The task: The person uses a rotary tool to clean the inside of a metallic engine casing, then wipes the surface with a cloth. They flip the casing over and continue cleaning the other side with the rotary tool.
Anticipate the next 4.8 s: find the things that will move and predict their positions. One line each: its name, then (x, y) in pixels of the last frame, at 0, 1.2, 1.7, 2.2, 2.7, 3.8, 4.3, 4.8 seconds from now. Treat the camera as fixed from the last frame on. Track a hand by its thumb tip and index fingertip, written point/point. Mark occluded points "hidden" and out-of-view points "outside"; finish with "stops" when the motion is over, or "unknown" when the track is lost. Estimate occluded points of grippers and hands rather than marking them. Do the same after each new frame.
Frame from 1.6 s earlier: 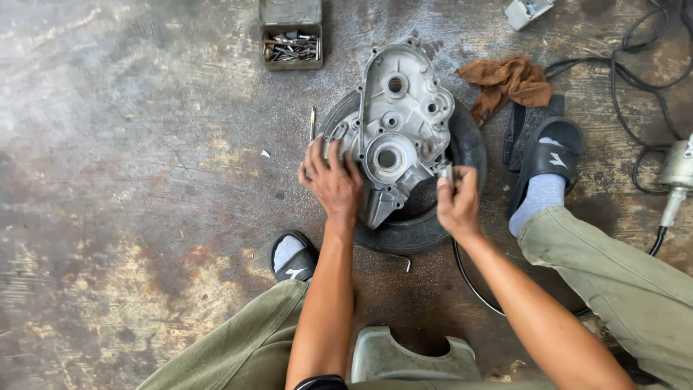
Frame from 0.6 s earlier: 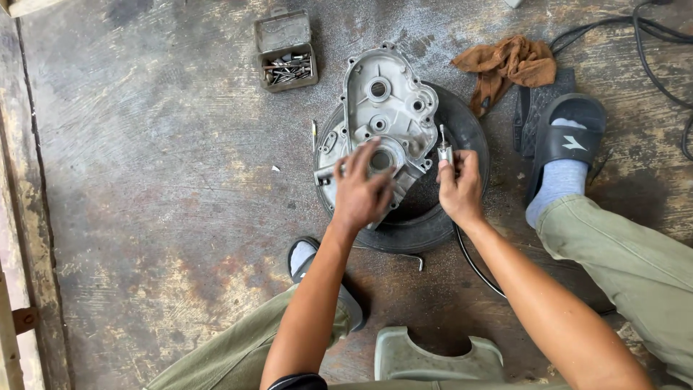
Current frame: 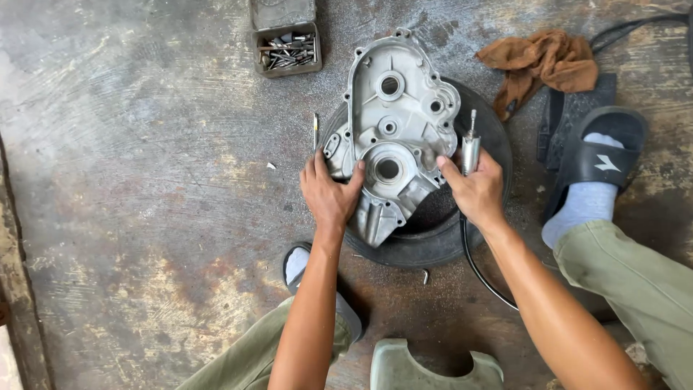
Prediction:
silver rotary tool handpiece with flexible shaft: (470, 154) (455, 157) (457, 156) (460, 157) (460, 157) (461, 154) (456, 153) (470, 152)
left hand: (365, 163)/(322, 149) (336, 167)/(321, 152) (382, 189)/(327, 118) (396, 199)/(353, 112) (416, 180)/(349, 112) (379, 156)/(338, 125) (416, 194)/(372, 157) (394, 178)/(374, 147)
right hand: (438, 162)/(449, 167) (437, 159)/(447, 161) (431, 158)/(444, 159) (439, 161)/(450, 162) (440, 163)/(450, 163) (434, 158)/(446, 159) (436, 158)/(450, 161) (450, 149)/(457, 168)

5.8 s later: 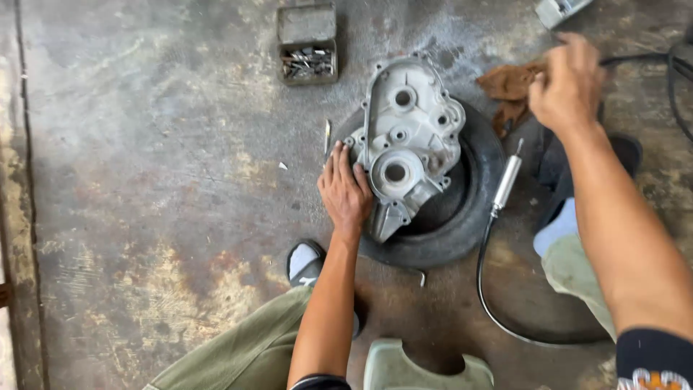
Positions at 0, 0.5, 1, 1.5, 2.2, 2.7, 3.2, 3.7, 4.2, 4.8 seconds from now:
silver engine casing half: (403, 143) (403, 143) (406, 139) (399, 140) (409, 139) (407, 126) (407, 132) (396, 129) (555, 102) (548, 139)
brown cloth: (512, 89) (589, 73) (437, 163) (437, 140) (454, 193) (443, 138) (455, 149) (467, 176) (474, 267) (453, 287)
left hand: (358, 166)/(345, 147) (355, 165)/(350, 150) (356, 162)/(353, 145) (355, 165)/(352, 146) (359, 163)/(353, 144) (360, 159)/(355, 139) (359, 157)/(349, 139) (353, 171)/(331, 177) (281, 161)/(310, 111) (466, 231)/(393, 136)
right hand: (543, 76)/(549, 65) (679, 32)/(658, 46) (421, 192)/(401, 178) (418, 167)/(416, 153) (493, 175)/(483, 177) (413, 166)/(407, 156) (495, 121)/(500, 125) (437, 122)/(457, 129) (572, 172)/(565, 157) (518, 221)/(505, 195)

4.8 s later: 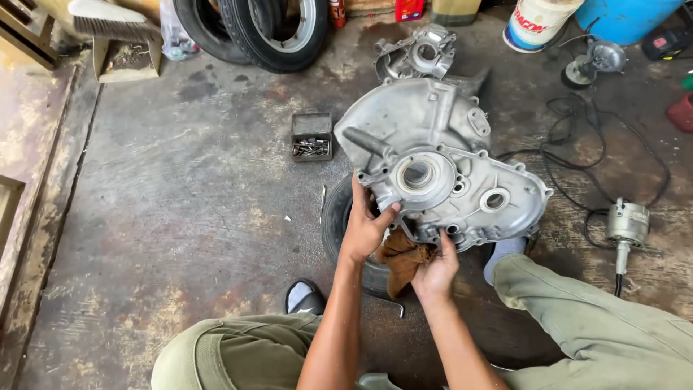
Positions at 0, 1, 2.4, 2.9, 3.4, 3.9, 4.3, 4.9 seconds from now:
silver engine casing half: (439, 168) (435, 165) (429, 161) (429, 161) stops
left hand: (402, 206)/(360, 160) (396, 199)/(360, 165) (342, 180)/(351, 166) (341, 178)/(349, 163) stops
right hand: (444, 234)/(434, 221) (440, 226)/(437, 212) (451, 224)/(454, 210) stops

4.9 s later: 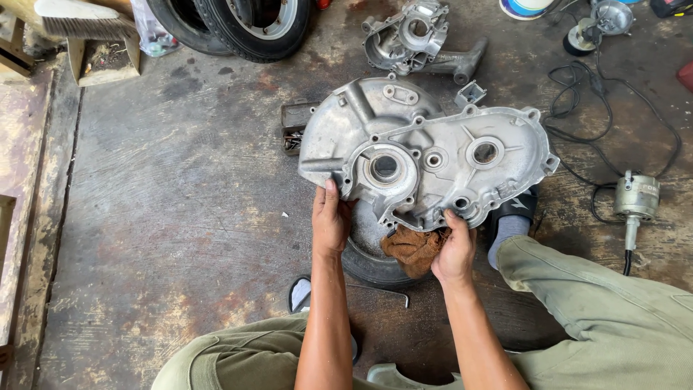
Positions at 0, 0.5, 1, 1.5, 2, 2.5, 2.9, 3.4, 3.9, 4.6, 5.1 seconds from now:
silver engine casing half: (418, 155) (425, 156) (427, 154) (419, 172) (418, 171) (430, 164) (438, 162) (444, 168) (451, 174) (441, 163) (444, 163)
brown cloth: (413, 250) (414, 247) (415, 247) (422, 257) (421, 256) (435, 253) (437, 253) (444, 255) (444, 253) (423, 247) (423, 249)
left hand: (329, 178)/(335, 163) (336, 180)/(343, 163) (339, 181)/(347, 165) (308, 179)/(335, 164) (302, 179)/(332, 165) (282, 183)/(318, 165) (284, 180)/(321, 165) (287, 179)/(323, 167) (290, 178)/(323, 168) (302, 182)/(326, 165) (304, 180)/(324, 162)
right hand: (446, 217)/(455, 200) (450, 216)/(458, 198) (458, 214)/(459, 199) (467, 221)/(463, 208) (466, 221)/(464, 209) (478, 220)/(481, 204) (482, 222)/(485, 207) (488, 228)/(491, 217) (491, 232)/(491, 239) (492, 217)/(489, 209) (480, 213)/(488, 196)

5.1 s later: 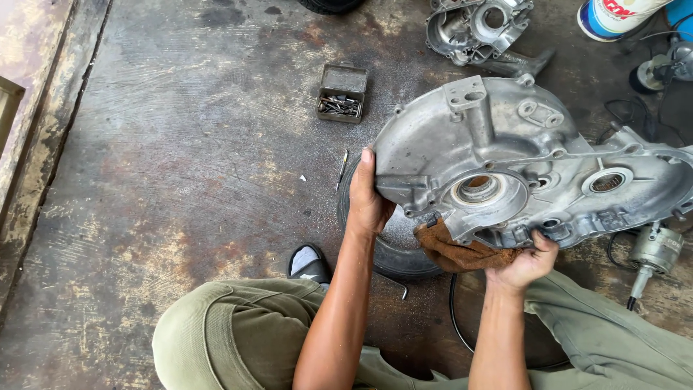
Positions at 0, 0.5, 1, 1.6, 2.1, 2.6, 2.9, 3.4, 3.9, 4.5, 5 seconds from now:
silver engine casing half: (520, 171) (516, 165) (506, 164) (443, 163) (449, 160) (458, 160) (459, 160) (418, 131) (395, 163) (401, 220) (395, 235)
silver rotary tool handpiece with flexible shaft: hidden hidden hidden hidden hidden hidden hidden (482, 226) (482, 226) (487, 219) (446, 202)
brown cloth: (459, 251) (459, 251) (454, 254) (427, 255) (417, 254) (420, 254) (422, 254) (396, 256) (542, 157) (515, 188) (515, 188)
left hand: (366, 153)/(390, 138) (363, 151)/(391, 139) (349, 149)/(383, 137) (383, 175)/(366, 196) (422, 203)/(370, 173) (416, 201)/(372, 172) (416, 203)/(371, 175) (393, 173)/(337, 138) (368, 179)/(336, 154) (378, 206)/(363, 189) (371, 212)/(365, 198)
right hand: (534, 230)/(546, 215) (534, 230)/(547, 213) (527, 235)/(537, 222) (464, 233)/(467, 220) (460, 223)/(454, 210) (455, 218)/(455, 212) (452, 216)/(453, 211) (407, 240)/(408, 218) (573, 139)/(576, 147) (472, 227)/(485, 229) (438, 211)/(442, 207)

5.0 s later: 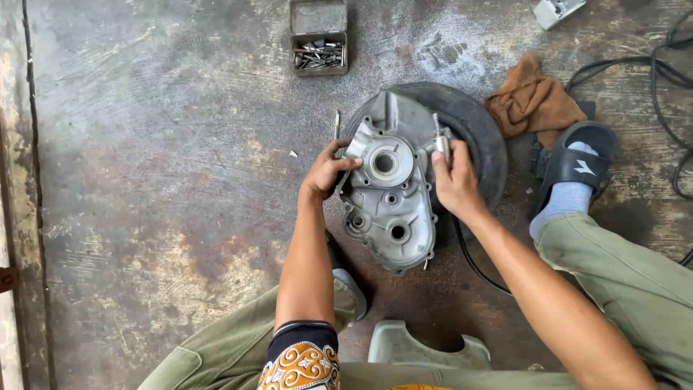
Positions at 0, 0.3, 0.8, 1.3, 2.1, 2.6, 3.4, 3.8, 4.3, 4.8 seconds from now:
silver engine casing half: (390, 182) (384, 201) (385, 199) (419, 159) (434, 134) (437, 128) (430, 154) (425, 155) (427, 160) (427, 160)
silver rotary tool handpiece with flexible shaft: (442, 149) (458, 155) (458, 157) (528, 132) (531, 115) (522, 113) (481, 167) (461, 163) (466, 171) (486, 174)
left hand: (357, 161)/(351, 141) (370, 177)/(370, 150) (373, 173)/(374, 145) (423, 124)/(433, 93) (434, 98)/(442, 82) (435, 87)/(429, 64) (417, 141)/(401, 102) (431, 163)/(410, 128) (474, 174)/(471, 180) (485, 172)/(486, 185)
right hand: (435, 156)/(440, 147) (445, 155)/(456, 153) (427, 172)/(457, 156) (479, 143)/(519, 136) (491, 124)/(531, 125) (512, 120)/(527, 112) (480, 176)/(492, 167) (464, 172)/(468, 160) (478, 191)/(476, 166) (475, 189)/(506, 161)

